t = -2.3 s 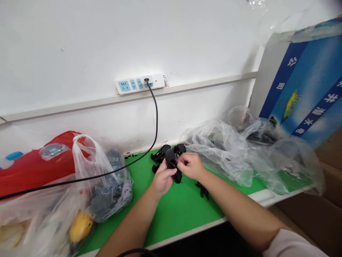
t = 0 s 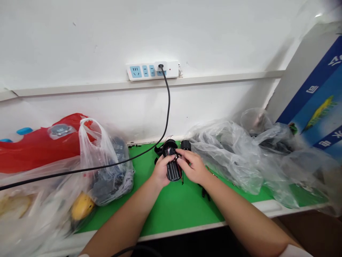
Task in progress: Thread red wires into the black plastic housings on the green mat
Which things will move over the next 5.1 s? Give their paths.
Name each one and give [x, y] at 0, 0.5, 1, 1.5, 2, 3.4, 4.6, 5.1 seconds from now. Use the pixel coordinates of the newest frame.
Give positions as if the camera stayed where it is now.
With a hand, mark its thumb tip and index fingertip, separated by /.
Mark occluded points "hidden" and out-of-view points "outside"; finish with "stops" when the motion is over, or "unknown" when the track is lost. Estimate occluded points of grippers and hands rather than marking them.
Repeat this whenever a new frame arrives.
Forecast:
black plastic housing with red wires: [172, 161] [169, 162] [169, 165] [171, 165] [173, 168] [172, 169] [173, 166] [173, 166]
small black plastic piece: hidden hidden hidden hidden [193, 179] [184, 155] [181, 159] [181, 160]
right hand: [180, 160]/[175, 152] [184, 150]/[180, 156] [202, 187]/[203, 183] [204, 189]/[202, 182] [196, 182]/[195, 182] [189, 153]/[186, 155] [182, 160]/[182, 159] [182, 161]/[182, 160]

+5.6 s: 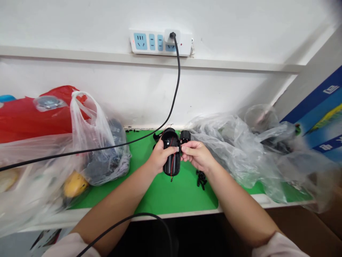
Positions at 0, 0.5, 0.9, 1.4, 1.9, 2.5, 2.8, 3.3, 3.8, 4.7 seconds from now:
black plastic housing with red wires: [171, 154] [171, 154] [168, 152] [169, 151] [170, 152] [170, 152] [171, 158] [180, 157] [182, 152] [191, 178]
left hand: [180, 148]/[174, 140] [180, 149]/[174, 134] [175, 147]/[171, 134] [175, 147]/[171, 136] [176, 150]/[173, 136] [177, 148]/[172, 137] [178, 150]/[176, 144] [189, 159]/[189, 152] [192, 158]/[192, 149] [190, 194]/[197, 172]
right hand: [182, 149]/[182, 149] [180, 150]/[181, 149] [177, 150]/[175, 157] [177, 154]/[173, 154] [178, 154]/[175, 156] [177, 152]/[175, 156] [190, 139]/[183, 135] [187, 141]/[181, 134] [186, 144]/[181, 136] [190, 143]/[190, 136]

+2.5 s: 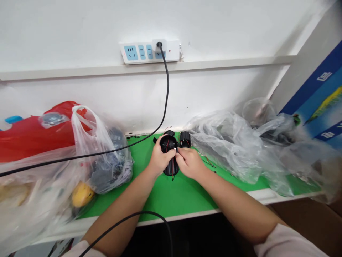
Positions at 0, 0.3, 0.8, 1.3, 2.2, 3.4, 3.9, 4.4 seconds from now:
black plastic housing with red wires: [170, 155] [171, 161] [180, 159] [181, 153] [192, 178] hidden hidden hidden
black plastic housing with red wires: [185, 139] [185, 139] [185, 139] [185, 139] [185, 138] [181, 127] [170, 146] [169, 155]
left hand: [176, 150]/[170, 140] [177, 152]/[175, 147] [188, 160]/[188, 153] [191, 158]/[191, 150] [193, 195]/[198, 172] unknown
right hand: [177, 154]/[175, 158] [188, 140]/[181, 137] [185, 143]/[179, 136] [183, 146]/[178, 138] [190, 144]/[189, 137] [186, 138]/[184, 135] [182, 146]/[179, 141] [182, 148]/[179, 140]

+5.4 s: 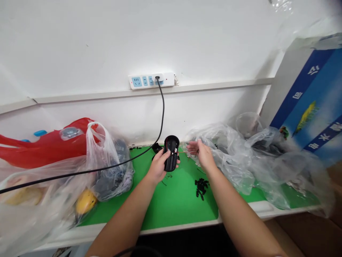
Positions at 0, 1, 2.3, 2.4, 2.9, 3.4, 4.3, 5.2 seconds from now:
black plastic housing with red wires: [171, 153] [161, 150] [159, 155] [159, 155] [167, 164] [168, 167] [165, 167] [169, 165]
small black plastic piece: hidden hidden hidden hidden hidden hidden [183, 167] [178, 158]
left hand: [172, 151]/[174, 150] [161, 148]/[162, 146] [162, 148]/[162, 148] [162, 148]/[162, 148] [173, 158]/[173, 157] [173, 160]/[172, 155] [170, 158]/[171, 156] [175, 158]/[172, 156]
right hand: [198, 139]/[189, 144] [174, 161]/[172, 158] [174, 167]/[168, 164] [173, 168]/[168, 164] [203, 169]/[203, 172] [205, 181]/[201, 178] [187, 169]/[186, 171] [180, 160]/[180, 156]

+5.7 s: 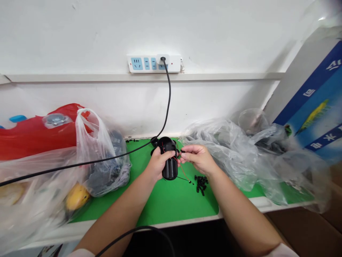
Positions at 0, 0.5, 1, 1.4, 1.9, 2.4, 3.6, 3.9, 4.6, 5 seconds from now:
black plastic housing with red wires: [169, 159] [170, 159] [171, 160] [171, 160] [171, 160] [169, 159] [181, 175] [182, 164] [186, 159] [186, 162]
left hand: [176, 152]/[172, 149] [176, 154]/[172, 148] [178, 155]/[173, 148] [179, 155]/[172, 143] [179, 155]/[172, 143] [175, 154]/[170, 143] [189, 171]/[189, 164] [191, 173]/[189, 165] [194, 169]/[192, 161] [194, 173]/[189, 162]
right hand: [183, 157]/[182, 151] [183, 155]/[181, 149] [183, 155]/[182, 155] [181, 156]/[181, 156] [177, 156]/[177, 156] [176, 159]/[173, 162] [188, 146]/[177, 141] [190, 142]/[181, 143] [196, 145]/[180, 143] [204, 139]/[181, 141]

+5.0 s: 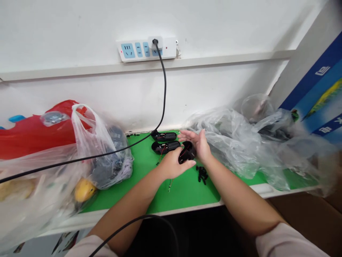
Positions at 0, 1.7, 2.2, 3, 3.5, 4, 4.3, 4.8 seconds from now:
black plastic housing with red wires: [165, 147] [174, 136] [173, 140] [175, 137] [169, 139] [162, 141] [163, 142] [165, 143]
right hand: [204, 130]/[180, 133] [176, 149]/[179, 133] [176, 152]/[178, 136] [176, 151]/[180, 135] [174, 155]/[177, 136] [173, 159]/[173, 142] [173, 160]/[173, 142] [200, 156]/[202, 157]

